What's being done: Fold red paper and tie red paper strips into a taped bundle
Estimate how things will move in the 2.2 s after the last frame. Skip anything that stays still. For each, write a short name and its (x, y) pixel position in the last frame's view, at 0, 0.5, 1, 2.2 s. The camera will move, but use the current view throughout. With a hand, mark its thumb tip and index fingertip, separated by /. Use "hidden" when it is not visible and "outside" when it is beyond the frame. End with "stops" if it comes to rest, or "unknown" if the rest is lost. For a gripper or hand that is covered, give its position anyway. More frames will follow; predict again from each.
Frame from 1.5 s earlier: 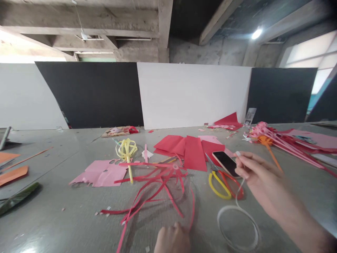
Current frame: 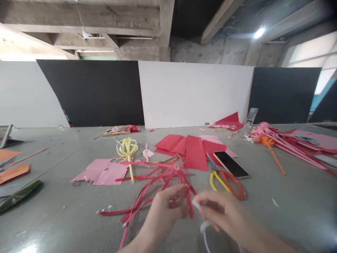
white tape roll: (215, 242) (206, 241) stops
left hand: (190, 210)/(188, 188) (189, 209)/(192, 204) (188, 213)/(195, 204) (188, 216)/(195, 207)
right hand: (199, 207)/(195, 213) (202, 209)/(193, 175) (198, 204)/(193, 175) (195, 210)/(190, 181)

